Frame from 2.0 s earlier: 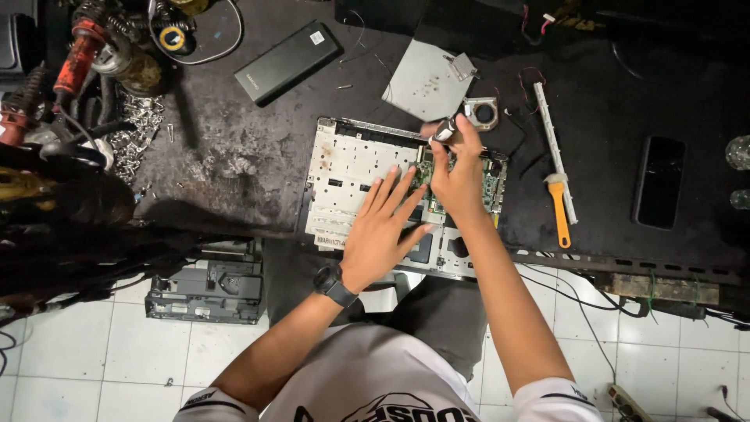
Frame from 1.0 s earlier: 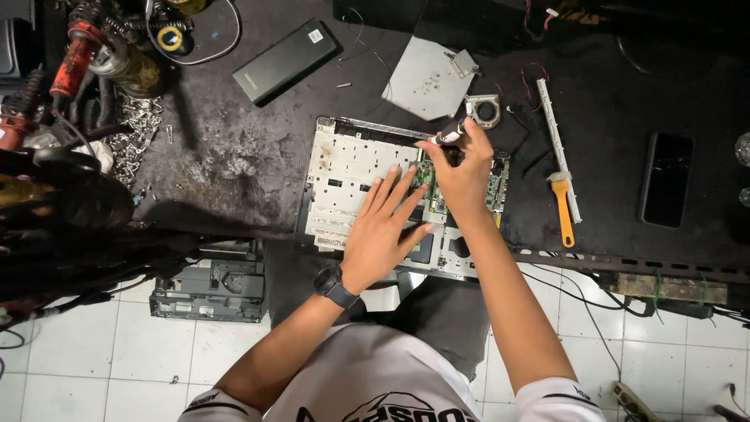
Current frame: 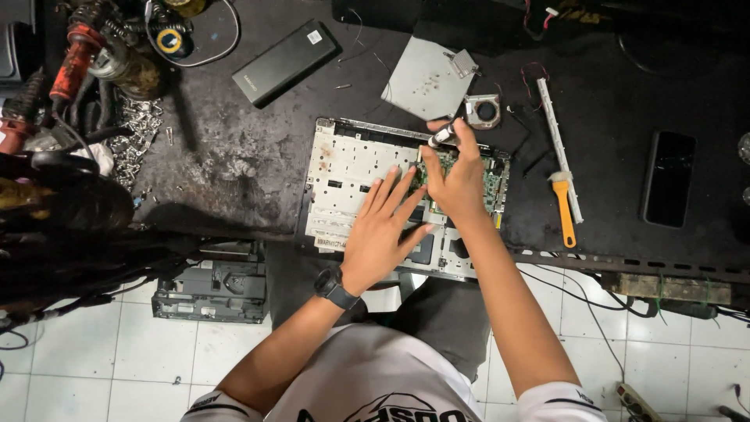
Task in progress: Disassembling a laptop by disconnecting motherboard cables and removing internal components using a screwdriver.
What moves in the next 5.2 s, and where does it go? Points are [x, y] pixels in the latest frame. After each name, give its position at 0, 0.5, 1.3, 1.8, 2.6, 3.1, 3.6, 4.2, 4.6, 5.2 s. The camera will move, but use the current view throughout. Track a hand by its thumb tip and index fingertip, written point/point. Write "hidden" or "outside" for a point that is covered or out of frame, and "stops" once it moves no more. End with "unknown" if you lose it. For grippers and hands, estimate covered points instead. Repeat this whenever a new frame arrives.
black and white screwdriver: [443, 135] [446, 132] [447, 130] [439, 132] [494, 87] [471, 37] [492, 73] [533, 244] [541, 277] [509, 290]
left hand: [433, 225]/[427, 190] [432, 224]/[426, 188] [433, 225]/[427, 189] [433, 225]/[426, 189] [431, 227]/[425, 187] [430, 226]/[423, 186] [426, 223]/[421, 184] [437, 263]/[442, 252] stops
right hand: [425, 144]/[461, 116] [425, 142]/[462, 117] [435, 141]/[463, 109] [432, 144]/[451, 119] [476, 91]/[527, 67] [452, 45]/[492, 13] [466, 77]/[531, 52] [503, 241]/[593, 239] [507, 261]/[609, 289] [472, 276]/[562, 321]

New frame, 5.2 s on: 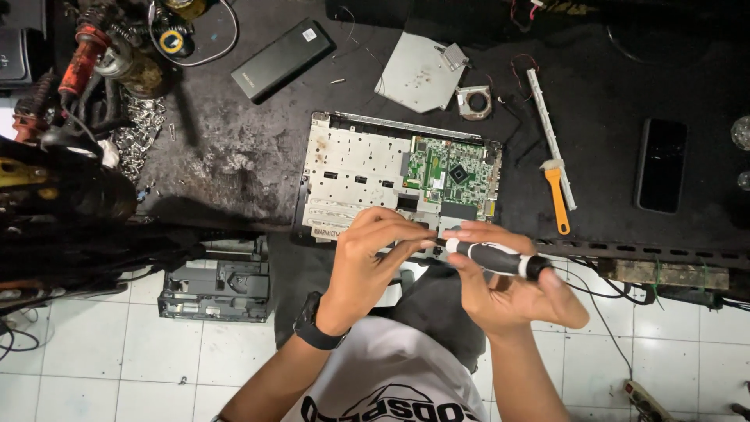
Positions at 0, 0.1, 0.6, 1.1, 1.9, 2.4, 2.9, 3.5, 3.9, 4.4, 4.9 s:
black and white screwdriver: [489, 258] [484, 259] [521, 220] [550, 133] [533, 132] [530, 129] [537, 133] [523, 136] [529, 137] [532, 143] [571, 91]
left hand: [428, 245]/[433, 235] [427, 242]/[432, 234] [442, 236]/[440, 195] [489, 221]/[493, 188] [488, 221]/[491, 190] [489, 221]/[492, 191] [489, 222]/[493, 191] [488, 223]/[492, 191] [489, 222]/[492, 192] [487, 221]/[491, 191] [417, 211]/[425, 186]
right hand: [456, 249]/[535, 280] [441, 249]/[533, 281] [489, 218]/[582, 211] [532, 140]/[587, 117] [509, 139]/[566, 114] [520, 140]/[558, 108] [520, 143]/[569, 115] [511, 147]/[547, 117] [517, 146]/[558, 119] [519, 150]/[563, 129] [547, 118]/[522, 98]

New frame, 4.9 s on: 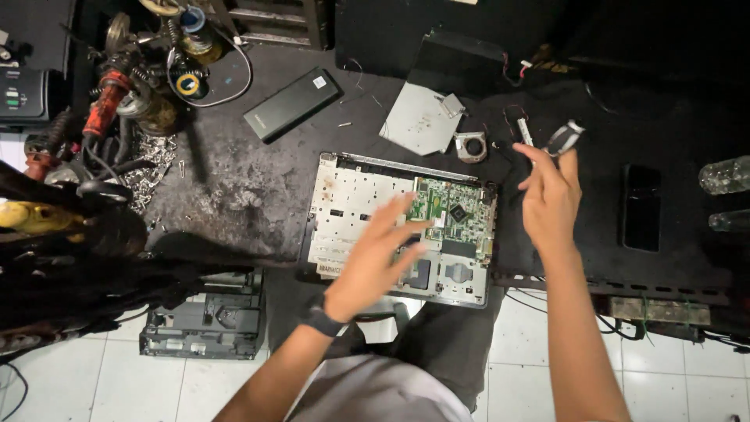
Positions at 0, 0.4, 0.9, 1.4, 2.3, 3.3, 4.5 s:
black and white screwdriver: [560, 142] [485, 120] [535, 150] [474, 249] [473, 250] [547, 231] [540, 220]
small laptop cooling fan: [472, 147] [474, 148] [501, 179] [460, 275] stops
left hand: [424, 249]/[431, 224] [404, 236]/[406, 220] [399, 233]/[403, 218] [399, 235]/[404, 221] [398, 236]/[405, 223] [398, 184]/[403, 175] [408, 125]/[407, 124]
right hand: [540, 164]/[517, 146] [475, 170]/[473, 137] [491, 203]/[512, 169] [456, 295]/[466, 260] [455, 290]/[462, 257] [523, 257]/[521, 226] [526, 233]/[510, 224]

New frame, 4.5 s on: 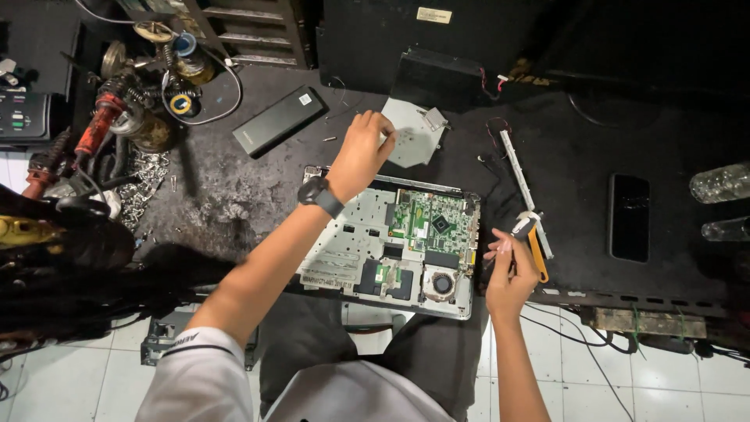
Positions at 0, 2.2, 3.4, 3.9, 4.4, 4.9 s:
black and white screwdriver: [521, 229] [458, 293] [482, 306] [475, 299] [473, 311] [472, 309]
left hand: [391, 137]/[390, 136] [401, 279]/[396, 269] [429, 284]/[436, 264] unknown
right hand: [508, 242]/[493, 232] [429, 293]/[485, 311] [472, 310]/[507, 299] [462, 307]/[484, 292] [461, 311]/[489, 302] [460, 310]/[482, 301]

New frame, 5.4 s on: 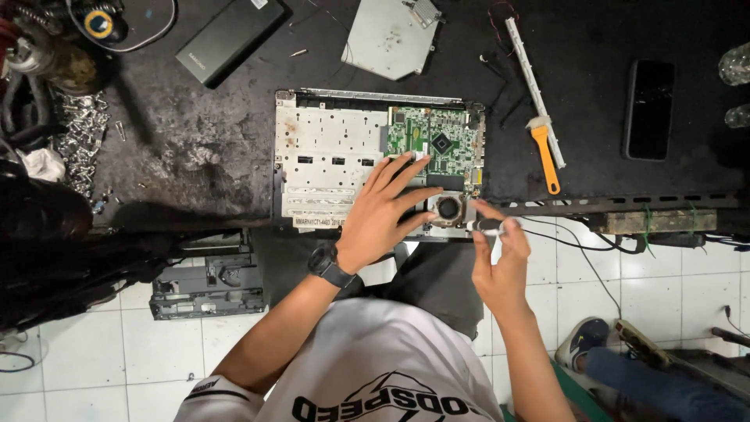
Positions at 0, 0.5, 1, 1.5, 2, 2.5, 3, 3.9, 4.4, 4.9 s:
black and white screwdriver: [489, 226] [482, 236] [480, 233] [488, 233] [505, 180] [456, 15] outside outside [519, 138] [501, 200]
left hand: [435, 215]/[440, 190] [436, 214]/[440, 188] [434, 215]/[437, 187] [433, 214]/[437, 187] [438, 220]/[440, 179] [439, 202]/[438, 165] [437, 199]/[436, 166] [433, 195]/[434, 171] [394, 188]/[397, 157] [407, 222]/[407, 213]
right hand: [474, 230]/[502, 213] [474, 237]/[484, 228] [477, 234]/[474, 225] [478, 237]/[482, 228] [474, 185]/[544, 165] [442, 31]/outside [420, 5]/outside [429, 1]/outside [485, 146]/[587, 94] [466, 203]/[581, 164]

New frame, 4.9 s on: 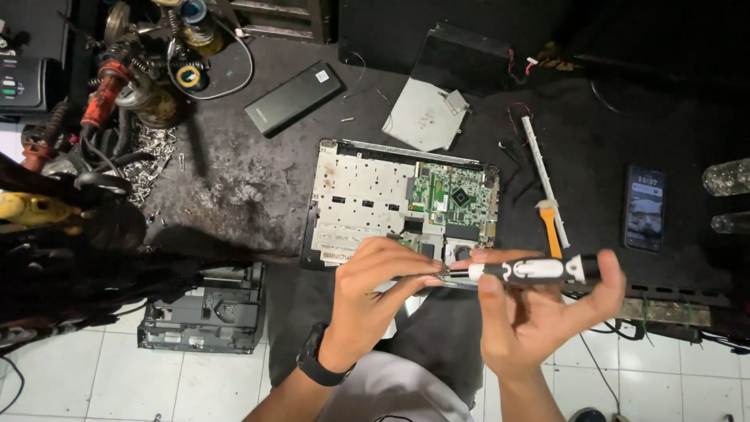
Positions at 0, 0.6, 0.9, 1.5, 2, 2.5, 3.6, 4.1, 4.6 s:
black and white screwdriver: [525, 271] [523, 271] [501, 278] [472, 275] [464, 271] [462, 271] [468, 277] [466, 273] [462, 273]
left hand: [438, 279]/[439, 271] [452, 283]/[445, 227] [447, 247]/[455, 228] [449, 249]/[454, 234] stops
right hand: [493, 270]/[593, 251] [497, 271]/[577, 265] [487, 289]/[542, 279] [464, 281]/[494, 270] [448, 275]/[476, 261] [445, 273]/[464, 268] [457, 279]/[468, 269] stops

